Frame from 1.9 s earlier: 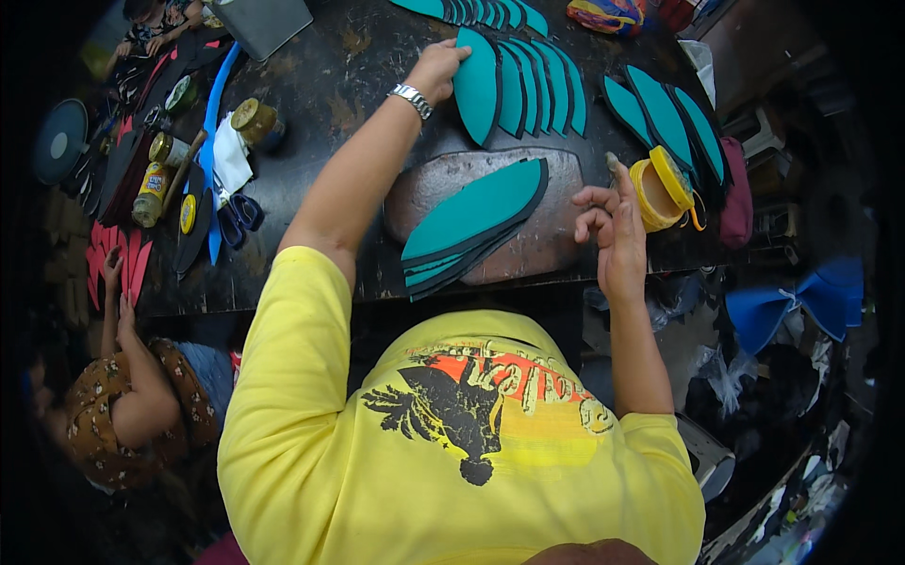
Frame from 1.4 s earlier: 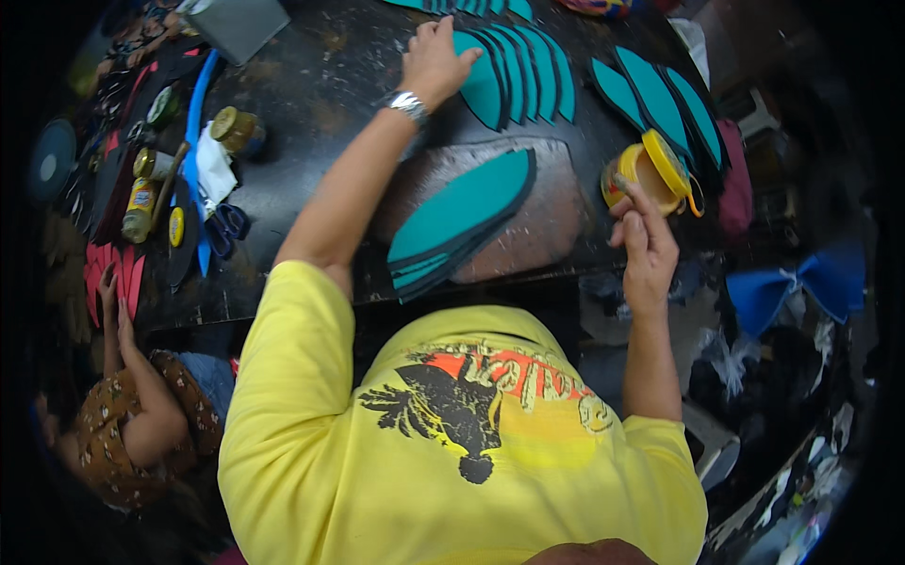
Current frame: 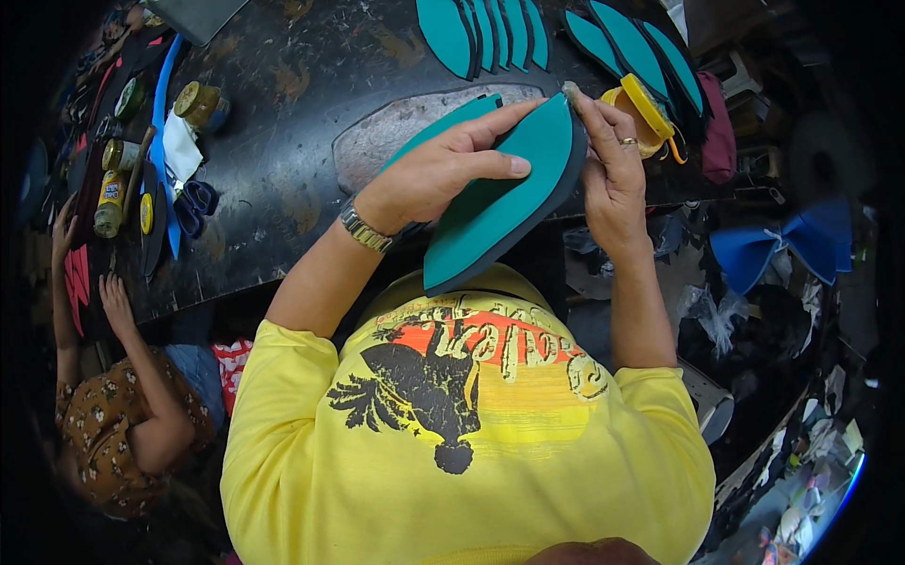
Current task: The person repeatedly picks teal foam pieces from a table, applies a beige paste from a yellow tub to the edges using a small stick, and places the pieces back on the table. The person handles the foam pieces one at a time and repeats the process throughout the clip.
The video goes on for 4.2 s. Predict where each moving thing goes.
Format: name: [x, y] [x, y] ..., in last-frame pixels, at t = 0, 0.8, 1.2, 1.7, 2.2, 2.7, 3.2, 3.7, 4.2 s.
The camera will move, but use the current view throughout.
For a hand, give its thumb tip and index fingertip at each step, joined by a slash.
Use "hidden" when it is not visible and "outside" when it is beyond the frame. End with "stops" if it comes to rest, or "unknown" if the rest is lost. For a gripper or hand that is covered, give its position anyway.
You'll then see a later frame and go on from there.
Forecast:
teal foam piece with black edge: [505, 195] [494, 202] [483, 184] [487, 197] [484, 189] [476, 186] [450, 138] [424, 41] [437, 37]
left hand: [529, 162]/[544, 106] [516, 161]/[537, 111] [500, 135]/[518, 91] [508, 161]/[528, 107] [502, 144]/[522, 98] [490, 134]/[509, 88] [442, 73]/[460, 37] [409, 2]/outside [452, 45]/[427, 17]
right hand: [592, 156]/[569, 96] [570, 153]/[548, 96] [540, 203]/[516, 162] [551, 153]/[543, 94] [549, 169]/[540, 102] [535, 195]/[514, 142] [533, 152]/[545, 78] [511, 157]/[540, 96] [546, 165]/[545, 126]

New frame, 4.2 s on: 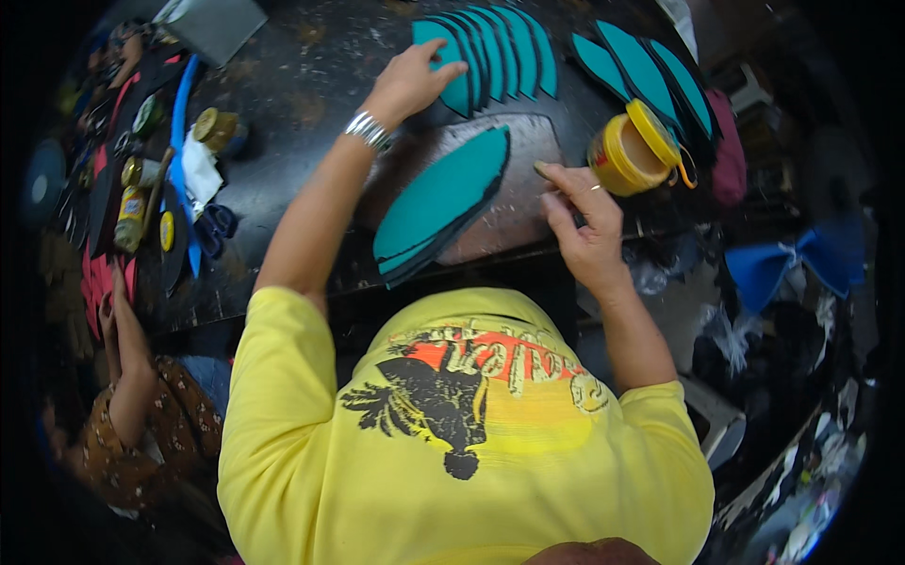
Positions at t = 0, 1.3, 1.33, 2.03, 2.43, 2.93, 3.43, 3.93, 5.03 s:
teal foam piece with ragged edge: [443, 195] [505, 243] [505, 244] [492, 235] [491, 225] [485, 222] [501, 227] [508, 238] [497, 238]
left hand: [461, 73]/[437, 44] [545, 196]/[560, 157] [547, 201]/[561, 158] [520, 183]/[546, 148] [516, 172]/[538, 141] [505, 178]/[520, 132] [523, 184]/[536, 152] [533, 197]/[551, 156] [521, 193]/[540, 147]
right hand: [553, 196]/[551, 158] [592, 202]/[578, 142] [590, 205]/[573, 143] [573, 210]/[552, 150] [555, 235]/[530, 187] [614, 191]/[619, 142] [632, 206]/[651, 163] [618, 208]/[575, 156] [592, 173]/[552, 132]

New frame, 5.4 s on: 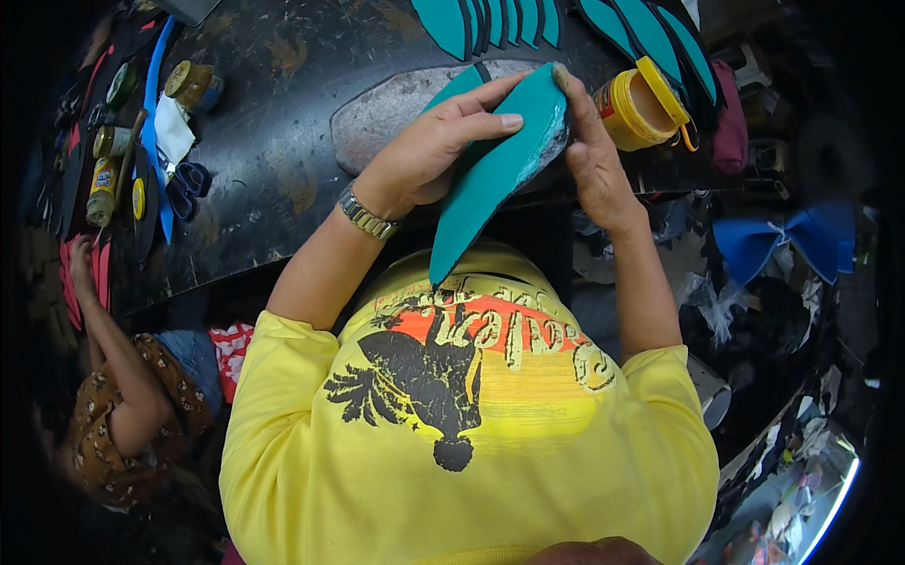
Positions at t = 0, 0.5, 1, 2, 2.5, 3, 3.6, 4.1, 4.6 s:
teal foam piece with ragged edge: [499, 169] [449, 106] [423, 16] [435, 7] stops
teal foam piece with black edge: [452, 93] [452, 93] [452, 93] [446, 127] [491, 123] [516, 162] [503, 151] [508, 173] [498, 158]
left hand: [517, 119]/[533, 81] [434, 49]/[450, 18] outside [464, 142]/[452, 73] [505, 101]/[515, 76] [538, 138]/[550, 84] [515, 104]/[532, 67] [529, 141]/[546, 85] [511, 111]/[529, 69]
right hand: [571, 148]/[554, 76] [576, 203]/[553, 112] [560, 174]/[572, 112] [628, 128]/[650, 114] [654, 154]/[658, 133] [586, 134]/[583, 65] [537, 199]/[517, 165] [556, 137]/[562, 70] [544, 157]/[562, 85]

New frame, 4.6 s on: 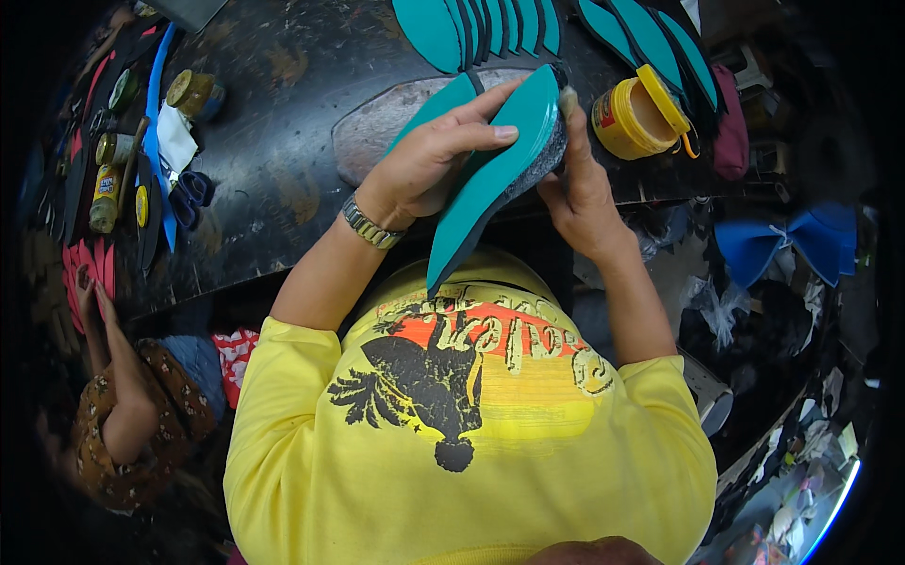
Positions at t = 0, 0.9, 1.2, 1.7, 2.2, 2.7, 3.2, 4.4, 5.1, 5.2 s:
teal foam piece with black edge: [478, 28] [478, 28] [478, 28] [466, 8] outside outside [473, 15] stops
teal foam piece with black edge: [467, 31] [467, 31] [467, 31] [453, 18] [460, 4] [460, 0] [462, 17] stops
teal foam piece with ragged edge: [428, 28] [428, 28] [428, 28] [432, 13] [444, 6] [445, 8] [451, 19] stops
teal foam piece with black edge: [498, 174] [420, 35] [421, 33] [408, 22] [415, 11] [416, 10] [422, 16] stops
teal foam piece with black edge: [436, 112] [436, 112] [436, 112] [436, 112] [436, 112] [436, 112] [420, 151] [484, 213] [504, 217] [504, 213]
row of overlapping teal foam pieces: [523, 24] [523, 24] [523, 24] [516, 2] [518, 1] [519, 2] [520, 15] stops
left hand: [511, 124]/[529, 79] [403, 3]/outside [412, 11]/outside [438, 72]/[426, 35] [437, 55]/[428, 19] [425, 46]/[424, 29] [456, 135]/[433, 88] [530, 164]/[550, 124] [518, 142]/[540, 115] [519, 144]/[539, 114]
right hand: [545, 167]/[562, 97] [553, 178]/[579, 113] [535, 108]/[556, 40] [473, 65]/outside [468, 51]/outside [467, 53]/[465, 7] [618, 127]/[625, 105] [595, 180]/[566, 122] [553, 210]/[527, 172] [549, 220]/[521, 185]

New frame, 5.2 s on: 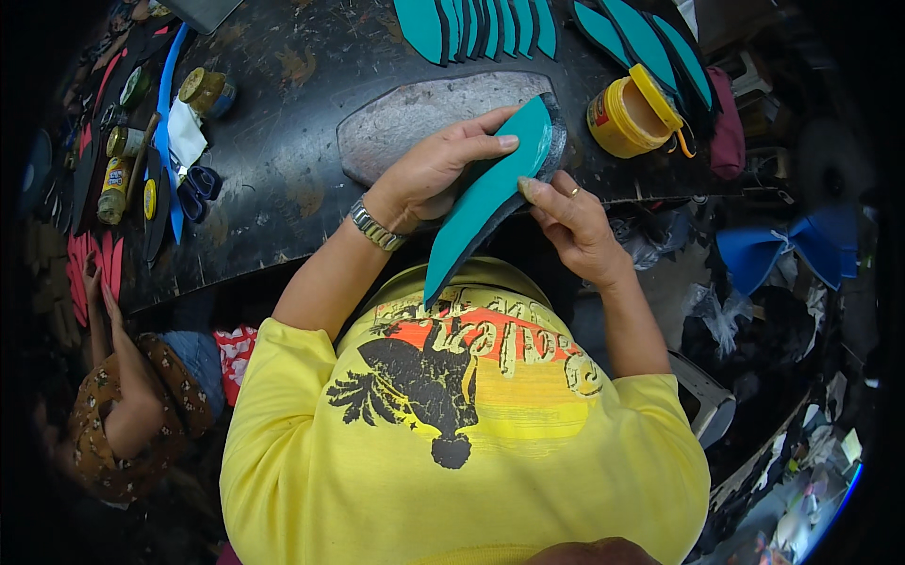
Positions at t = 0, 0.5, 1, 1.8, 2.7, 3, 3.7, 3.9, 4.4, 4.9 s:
teal foam piece with black edge: [495, 195] [488, 184] [494, 194] [502, 200] [500, 192] [392, 46] [412, 34] [416, 31] [410, 27] [410, 27]
left hand: [514, 139]/[534, 113] [506, 139]/[519, 104] [511, 152]/[526, 122] [514, 155]/[536, 116] [516, 155]/[538, 111] outside [402, 3]/outside [436, 0]/outside [597, 68]/[601, 58] [582, 68]/[583, 58]
right hand: [545, 216]/[516, 178] [603, 157]/[604, 109] [633, 172]/[652, 135] [554, 163]/[556, 101] [547, 155]/[542, 99] [526, 141]/[542, 87] [500, 154]/[513, 94] [641, 110]/[691, 68] [617, 55]/outside [631, 47]/outside

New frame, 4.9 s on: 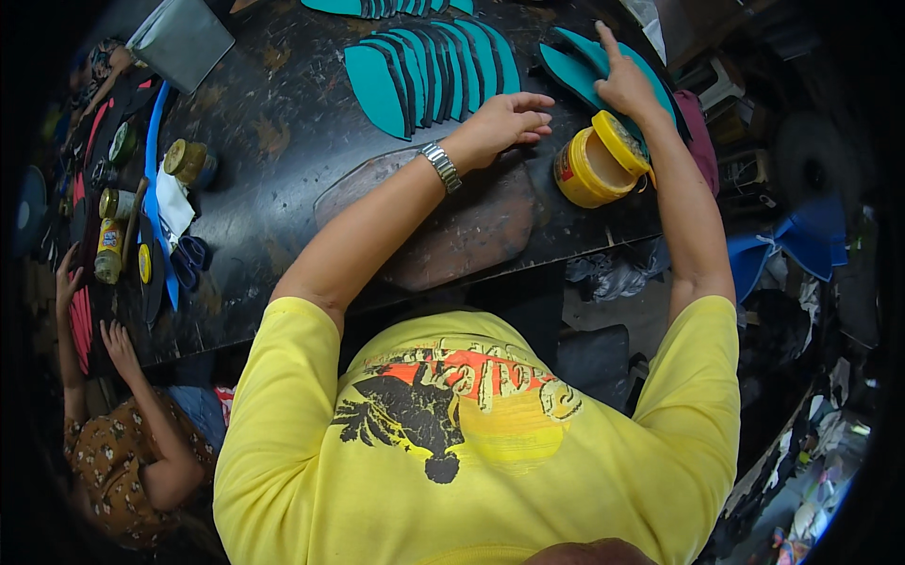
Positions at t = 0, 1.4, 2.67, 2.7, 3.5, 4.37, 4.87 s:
teal foam piece with black edge: [573, 73] [439, 217] [452, 269] [451, 270] [461, 269] [466, 252] [469, 271]
small stack of teal foam pieces: [571, 82] [442, 224] [422, 193] stops
left hand: [547, 118]/[549, 104] [467, 212]/[458, 154] [477, 225]/[495, 173] [477, 224]/[495, 173] [479, 231]/[504, 165] [487, 220]/[496, 177] [486, 233]/[506, 181]
right hand: [598, 81]/[601, 25] [604, 206]/[626, 180] [553, 196]/[519, 151] [548, 196]/[513, 151] [519, 213]/[504, 172] [604, 237]/[608, 197] [537, 215]/[542, 143]

